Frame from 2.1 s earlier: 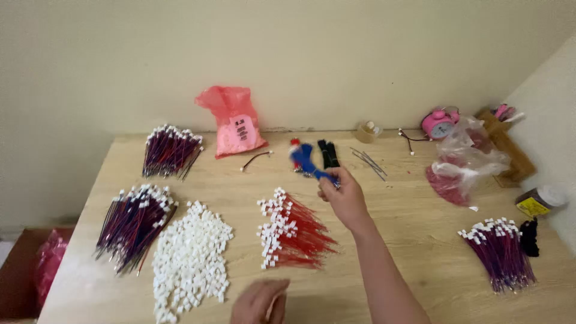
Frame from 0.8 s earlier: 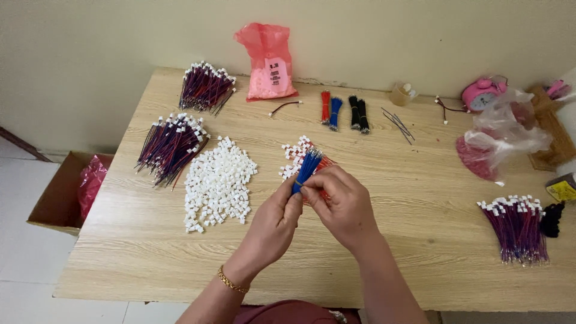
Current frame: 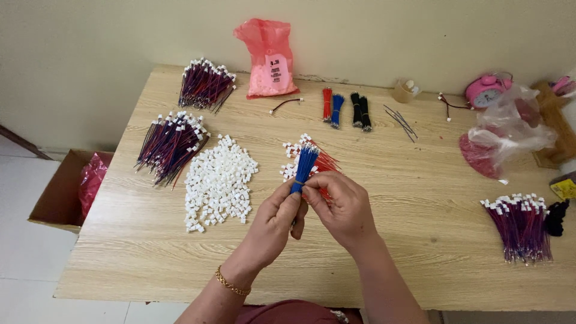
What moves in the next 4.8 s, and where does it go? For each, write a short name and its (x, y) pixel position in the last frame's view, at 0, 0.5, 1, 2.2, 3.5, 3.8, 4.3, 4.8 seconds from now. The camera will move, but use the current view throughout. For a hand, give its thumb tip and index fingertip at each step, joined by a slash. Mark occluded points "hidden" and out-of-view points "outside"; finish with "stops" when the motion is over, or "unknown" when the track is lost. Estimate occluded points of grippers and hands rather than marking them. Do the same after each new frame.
large bundle of blue wires: (301, 176) (303, 179) (304, 175) (297, 172) (304, 176) (291, 167) (289, 175) (300, 201)
thin yellow rubber band: (300, 183) (300, 187) (303, 181) (295, 179) (301, 185) (286, 179) (284, 184) (294, 205)
left hand: (296, 194)/(311, 176) (301, 197)/(311, 201) (295, 192)/(307, 172) (290, 188)/(300, 167) (297, 194)/(308, 171) (288, 188)/(286, 159) (283, 195)/(282, 166) (286, 218)/(300, 193)
right hand: (307, 186)/(306, 186) (309, 190)/(312, 193) (313, 186)/(311, 187) (306, 184)/(304, 188) (312, 190)/(308, 191) (321, 202)/(318, 209) (301, 208)/(294, 204) (335, 170)/(320, 150)

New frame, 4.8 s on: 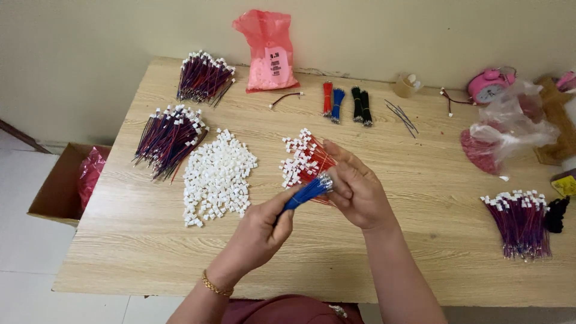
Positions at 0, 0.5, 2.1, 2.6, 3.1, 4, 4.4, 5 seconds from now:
large bundle of blue wires: (303, 195) (281, 173) hidden hidden (309, 162) (310, 183) (314, 184) (326, 186)
thin yellow rubber band: (297, 200) (279, 182) hidden hidden hidden hidden hidden hidden
left hand: (289, 212)/(303, 188) (276, 189)/(288, 168) unknown
right hand: (339, 164)/(324, 144) (300, 214)/(289, 197) (446, 54)/(451, 58) (419, 69)/(420, 65) (356, 83)/(370, 87) (307, 186)/(301, 194) (311, 186)/(307, 198) (320, 190)/(313, 196)

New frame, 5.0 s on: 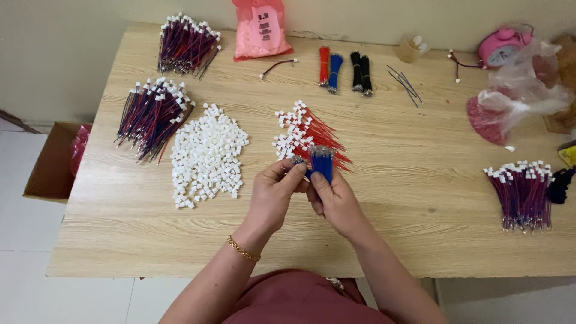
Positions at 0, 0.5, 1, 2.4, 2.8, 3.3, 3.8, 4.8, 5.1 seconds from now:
large bundle of blue wires: (322, 169) (329, 174) (325, 175) (412, 164) stops
small bunch of blue wires: (301, 165) (304, 169) (296, 173) (292, 184) (330, 188) (327, 176) (325, 174) (318, 186) (317, 188)
red wire with white connector: hidden hidden hidden hidden hidden (304, 158) (295, 156) (290, 182) (292, 180)
left hand: (304, 165)/(306, 167) (310, 171)/(317, 171) (313, 170)/(315, 176) (301, 183)/(308, 180) (284, 181)/(287, 168) (288, 166)/(288, 155) (274, 172)/(277, 166) (287, 188)/(292, 180) (286, 188)/(292, 181)
right hand: (316, 173)/(309, 180) (322, 176)/(317, 183) (318, 177)/(314, 183) (301, 188)/(291, 175) (332, 193)/(328, 194) (318, 179)/(318, 178) (314, 178)/(316, 179) (303, 188)/(307, 183) (303, 187)/(305, 183)

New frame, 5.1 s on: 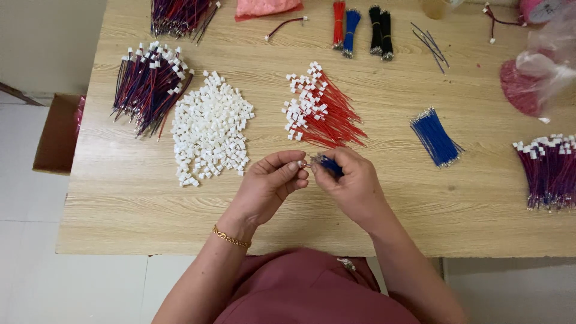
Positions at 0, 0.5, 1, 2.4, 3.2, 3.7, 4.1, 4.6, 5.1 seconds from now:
small bunch of blue wires: (330, 166) (331, 166) (323, 167) (343, 156) (333, 162) (331, 162) (326, 161) (325, 161) (380, 139)
red wire with white connector: (307, 166) (309, 165) (307, 165) (319, 191) stops
red wire with white connector: hidden hidden hidden (314, 148) (310, 162) (313, 161) (311, 160) (311, 160) (325, 164)
left hand: (296, 166)/(302, 157) (297, 165)/(305, 156) (300, 164)/(306, 158) (296, 142)/(298, 140) (300, 154)/(310, 153) (303, 156)/(311, 153) (304, 155)/(311, 155) (305, 157)/(312, 155) (310, 176)/(309, 175)
right hand: (314, 165)/(317, 161) (315, 166)/(319, 161) (313, 167)/(314, 162) (327, 156)/(328, 156) (318, 164)/(322, 158) (318, 164)/(321, 161) (316, 163)/(318, 160) (315, 163)/(318, 158) (375, 140)/(365, 140)

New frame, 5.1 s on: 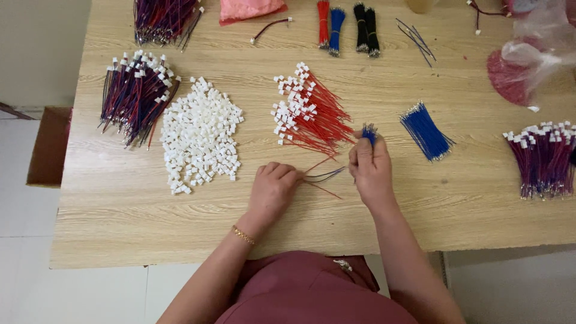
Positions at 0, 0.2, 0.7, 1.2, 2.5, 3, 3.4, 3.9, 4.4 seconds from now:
small bunch of blue wires: (369, 137) (362, 138) (354, 142) (349, 143) (331, 171) (324, 168) (324, 157) (350, 139) (328, 149)
red wire with white connector: hidden hidden (319, 119) (313, 128) (310, 166) stops
left hand: (302, 178)/(302, 177) (295, 186)/(295, 182) (307, 121)/(308, 115) (299, 125)/(302, 115) (298, 165)/(304, 156) (299, 166)/(303, 158) (290, 167)/(293, 160) (288, 144)/(290, 136) (283, 146)/(286, 141)
right hand: (364, 138)/(355, 139) (356, 138)/(352, 147) (343, 145)/(345, 148) (334, 142)/(334, 136) (317, 173)/(319, 167) (312, 171)/(316, 165) (315, 159)/(313, 164) (343, 137)/(340, 143) (319, 150)/(317, 150)

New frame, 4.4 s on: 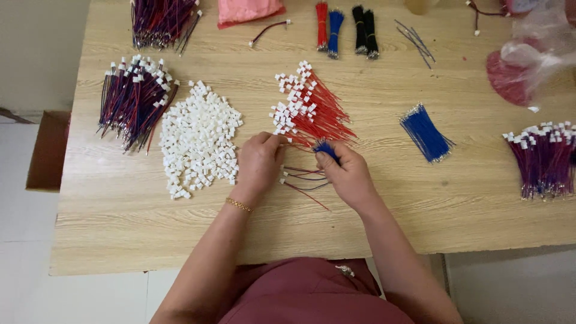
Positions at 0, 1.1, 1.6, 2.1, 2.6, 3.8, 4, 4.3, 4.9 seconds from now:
small bunch of blue wires: (328, 152) (330, 164) (325, 164) (323, 165) (314, 168) (327, 150) (322, 157) (321, 166) (320, 169)
red wire with white connector: (301, 148) (308, 161) (302, 163) (303, 165) (300, 165) (303, 173) (303, 173) (303, 173) hidden
red wire with white connector: hidden hidden hidden hidden hidden (301, 152) (298, 159) (301, 164) (300, 168)
left hand: (283, 149)/(286, 144) (305, 162)/(305, 156) (292, 163)/(296, 153) (293, 164)/(296, 153) (292, 165)/(293, 157) (285, 152)/(287, 147) (287, 163)/(289, 155) (296, 165)/(298, 157) (292, 166)/(297, 156)
right hand: (319, 153)/(317, 153) (314, 166)/(316, 159) (310, 166)/(312, 163) (306, 167)/(313, 164) (300, 168)/(306, 163) (321, 151)/(322, 163) (311, 155)/(312, 160) (307, 167)/(308, 163) (307, 171)/(310, 165)

